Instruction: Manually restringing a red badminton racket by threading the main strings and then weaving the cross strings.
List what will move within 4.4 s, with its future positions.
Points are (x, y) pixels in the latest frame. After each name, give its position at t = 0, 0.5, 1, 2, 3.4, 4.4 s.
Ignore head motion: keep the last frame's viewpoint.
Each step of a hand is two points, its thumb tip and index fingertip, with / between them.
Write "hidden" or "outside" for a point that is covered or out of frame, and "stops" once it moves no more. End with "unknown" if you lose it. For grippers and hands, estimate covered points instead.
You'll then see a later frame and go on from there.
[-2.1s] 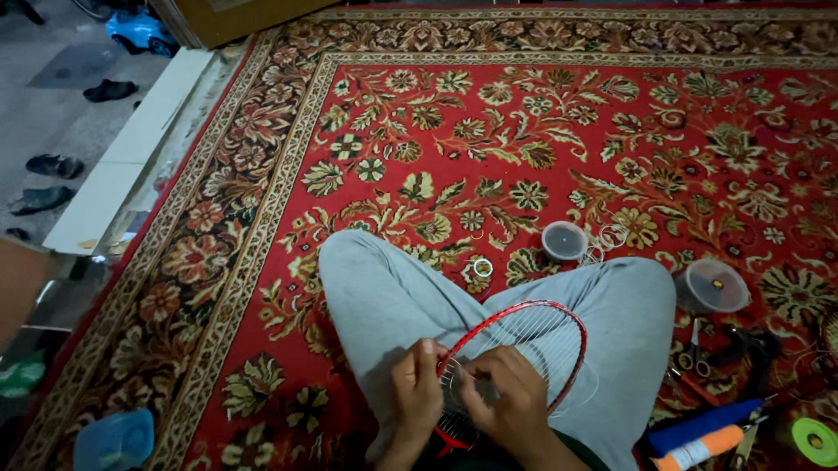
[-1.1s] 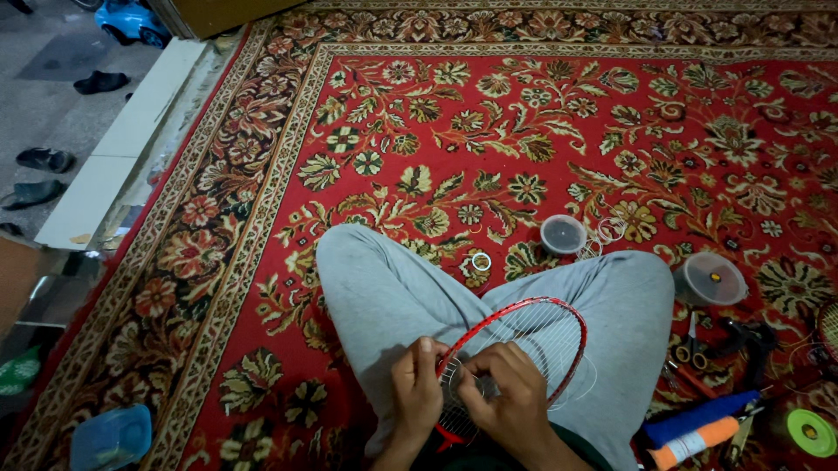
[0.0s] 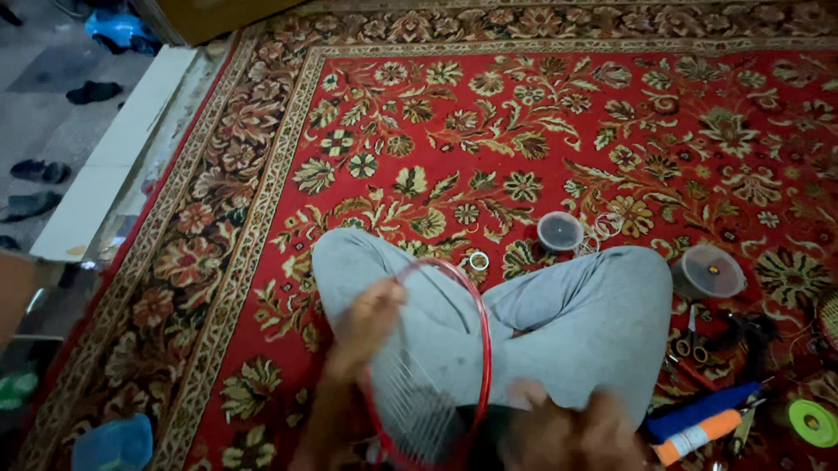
red badminton racket: (427, 364) (323, 321) (385, 320) (427, 332) (432, 340) (442, 343)
white racket string: (531, 348) (506, 330) (477, 363) (496, 424) (499, 428) (520, 446)
left hand: (395, 287)/(407, 298) (250, 279)/(257, 309) (324, 266)/(319, 295) (366, 267)/(359, 297) (374, 272)/(366, 301) (379, 282)/(374, 310)
right hand: (594, 439)/(582, 430) (614, 324)/(647, 349) (583, 336)/(571, 326) (509, 391)/(510, 402) (518, 402)/(524, 412) (511, 391)/(508, 371)

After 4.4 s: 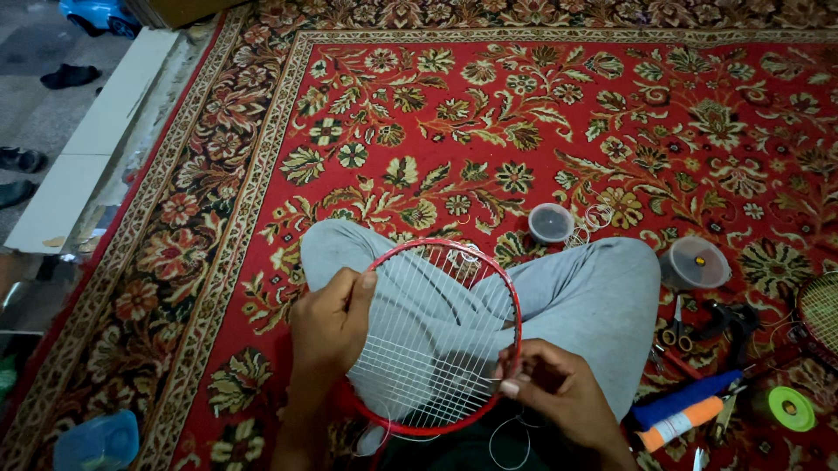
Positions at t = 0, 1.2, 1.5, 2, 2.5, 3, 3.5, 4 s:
red badminton racket: (432, 338) (483, 346) (483, 357) (488, 365) (488, 371) (490, 371) (486, 370) (479, 367)
white racket string: (511, 438) (556, 393) (588, 427) (576, 419) (578, 419) (583, 404) (565, 410) (552, 403)
left hand: (367, 277)/(362, 305) (443, 305)/(449, 271) (441, 308)/(448, 280) (452, 323)/(457, 295) (457, 330)/(462, 304) (457, 330)/(464, 304) (454, 329)/(466, 305) (470, 324)/(475, 308)
right hand: (502, 384)/(499, 364) (543, 316)/(546, 284) (543, 320)/(541, 282) (536, 313)/(534, 283) (524, 314)/(521, 285) (515, 311)/(510, 289) (499, 310)/(493, 289) (474, 316)/(462, 295)

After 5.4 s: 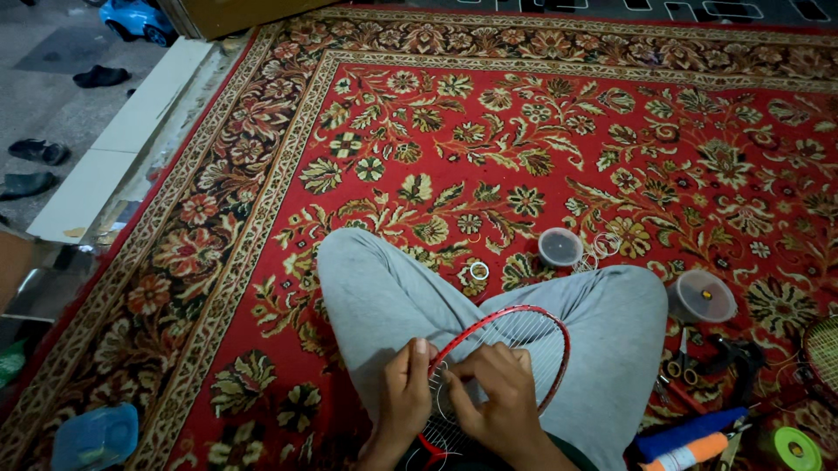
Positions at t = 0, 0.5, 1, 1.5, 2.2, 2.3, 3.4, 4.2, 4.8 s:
red badminton racket: (498, 374) (498, 375) (498, 373) (397, 351) (400, 342) (407, 335) (440, 341) (477, 359) (492, 366)
white racket string: (443, 386) (443, 386) hidden hidden (505, 369) (517, 359) (520, 420) (444, 442) hidden
left hand: (422, 342)/(436, 364) (422, 344)/(438, 364) (400, 347)/(445, 334) (370, 280)/(363, 299) (358, 277)/(346, 298) (368, 271)/(354, 294) (397, 266)/(388, 281) (446, 306)/(440, 303) (463, 318)/(469, 287)
right hand: (446, 375)/(452, 377) (447, 373)/(455, 378) (440, 395)/(441, 374) (610, 399)/(605, 393) (546, 373)/(565, 393) (557, 361)/(560, 367) (529, 390)/(525, 396) (521, 366)/(522, 348) (539, 360)/(539, 321)

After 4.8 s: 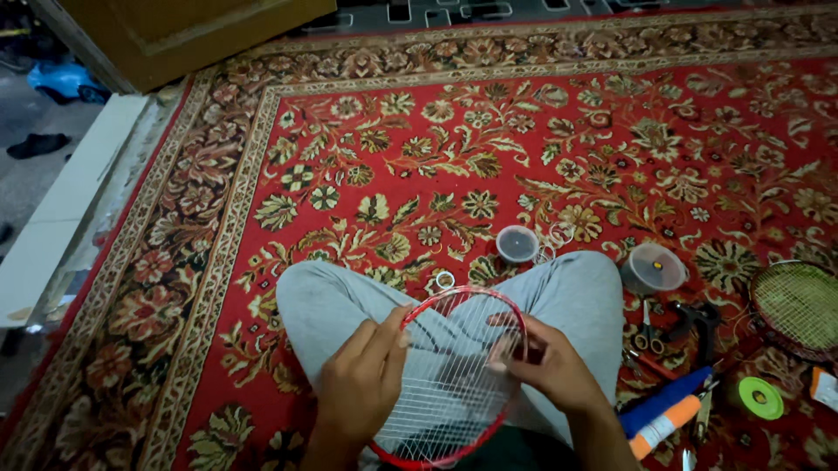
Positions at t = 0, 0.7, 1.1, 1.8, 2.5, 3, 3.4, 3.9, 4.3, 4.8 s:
red badminton racket: (446, 377) (463, 375) (465, 380) (467, 386) (466, 390) (449, 388) stops
white racket string: hidden hidden hidden (532, 411) (522, 413) (465, 392) (424, 377) (419, 385) (408, 387) (407, 391)
left hand: (406, 336)/(408, 304) (444, 347)/(434, 303) (448, 358)/(439, 318) (459, 378)/(439, 323) (461, 373)/(437, 326) (411, 352)/(417, 335) (416, 389)/(411, 356) (405, 388)/(422, 371) (399, 391)/(423, 373) (403, 398)/(423, 374)
right hand: (494, 361)/(491, 322) (497, 322)/(491, 293) (488, 325)/(479, 294) (483, 328)/(474, 299) (457, 334)/(451, 314) (446, 368)/(432, 359) (441, 379)/(430, 364) (428, 386)/(435, 387) (417, 380)/(428, 388) (412, 381)/(427, 392)

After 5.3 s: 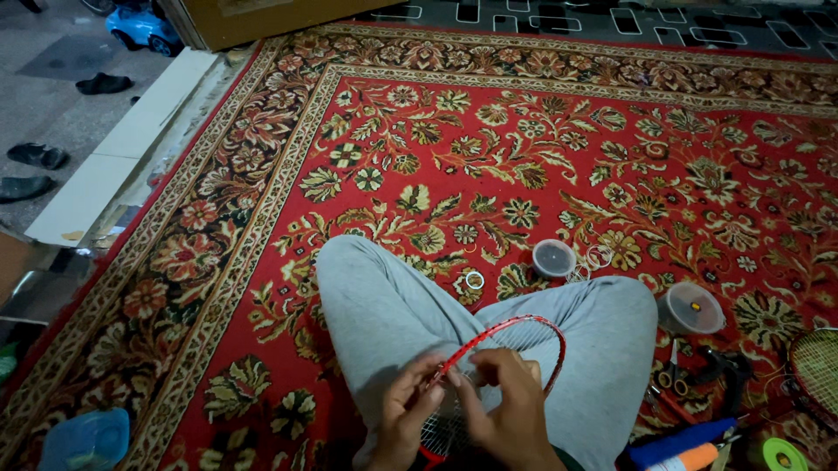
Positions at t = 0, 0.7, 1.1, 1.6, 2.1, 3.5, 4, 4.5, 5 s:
red badminton racket: (491, 379) (431, 366) (403, 337) (447, 364) (414, 390) (433, 372) (425, 370) stops
white racket string: (443, 378) (487, 355) (507, 345) hidden hidden (493, 441) (488, 441) (486, 435) (490, 432)
left hand: (440, 388)/(443, 358) (399, 292)/(392, 311) (368, 279)/(356, 296) (404, 310)/(399, 326) (373, 342)/(375, 362) (443, 332)/(442, 305) (478, 352)/(455, 319) (480, 353)/(456, 319) (482, 351)/(465, 318)
right hand: (453, 376)/(468, 375) (535, 403)/(529, 423) (545, 353)/(544, 368) (511, 318)/(504, 328) (545, 319)/(545, 320) (524, 466)/(510, 443) outside/(510, 454) (523, 470)/(506, 443) (534, 457)/(511, 434)

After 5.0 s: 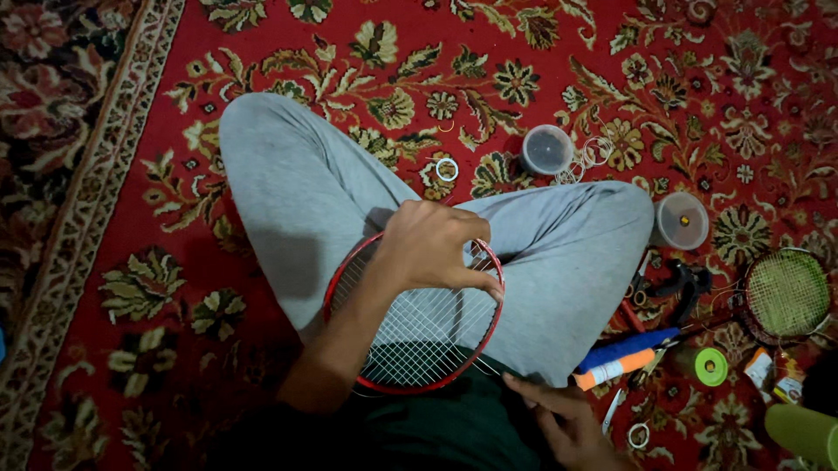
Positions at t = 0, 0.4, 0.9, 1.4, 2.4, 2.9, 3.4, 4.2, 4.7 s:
red badminton racket: (414, 311) (412, 308) (411, 305) (420, 312) (428, 329) (428, 322) (428, 321) (418, 311) (414, 304)
white racket string: (484, 368) (484, 363) (480, 363) (485, 366) (347, 245) (348, 242) (347, 243) (331, 238) (331, 234)
thin metal stringing awl: (501, 375) (500, 371) (518, 379) (531, 391) (508, 385) (505, 383) (504, 380) (508, 368) (513, 362)
left hand: (504, 301)/(478, 243) (504, 301)/(476, 243) (497, 298)/(474, 234) (501, 298)/(471, 241) (516, 313)/(499, 255) (518, 312)/(487, 256) (518, 312)/(484, 256) (512, 305)/(480, 249) (501, 286)/(465, 236)
right hand: (533, 399)/(510, 372) (532, 397)/(504, 370) (516, 399)/(519, 377) (539, 389)/(538, 414) (527, 406)/(513, 384) (521, 412)/(513, 386) (523, 410)/(513, 385) (530, 386)/(510, 366) (522, 377)/(526, 376)

